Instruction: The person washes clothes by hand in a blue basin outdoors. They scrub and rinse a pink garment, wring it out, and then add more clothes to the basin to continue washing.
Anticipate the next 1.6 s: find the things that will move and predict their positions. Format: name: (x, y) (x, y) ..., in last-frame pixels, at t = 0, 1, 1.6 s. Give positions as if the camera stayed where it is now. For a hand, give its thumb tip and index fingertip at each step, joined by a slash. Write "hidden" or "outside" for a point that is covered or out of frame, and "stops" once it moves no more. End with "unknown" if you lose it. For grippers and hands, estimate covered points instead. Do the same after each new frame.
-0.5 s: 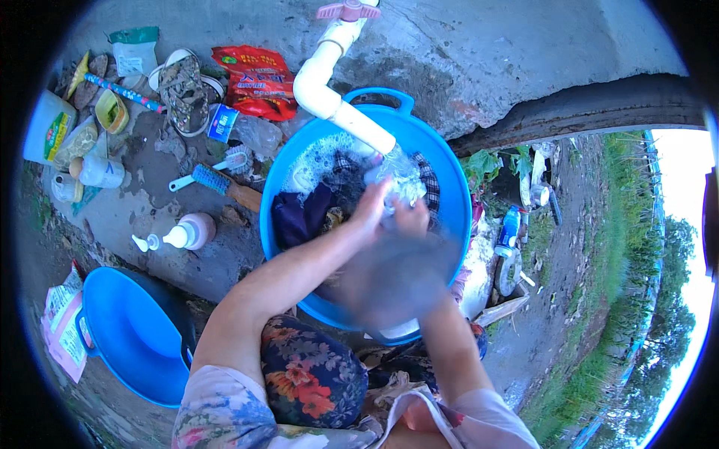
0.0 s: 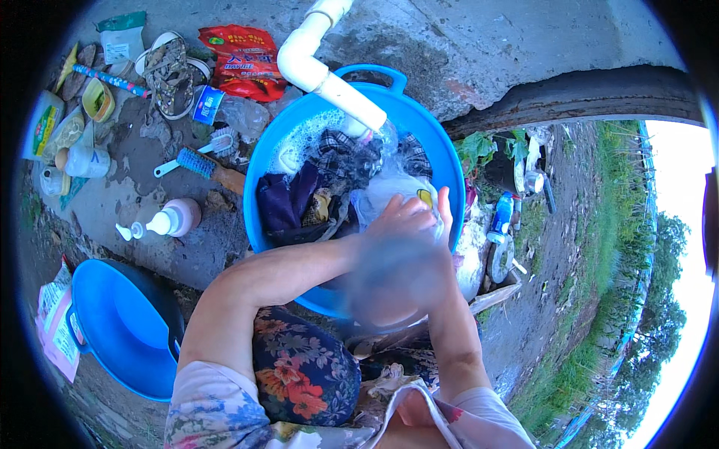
white garment with yellow patch: (399, 202) (391, 181) (386, 196)
left hand: (427, 255)/(418, 239) (383, 190)/(375, 179) (366, 177)/(364, 177)
right hand: (453, 195)/(423, 181) outside (404, 91)/(412, 94)

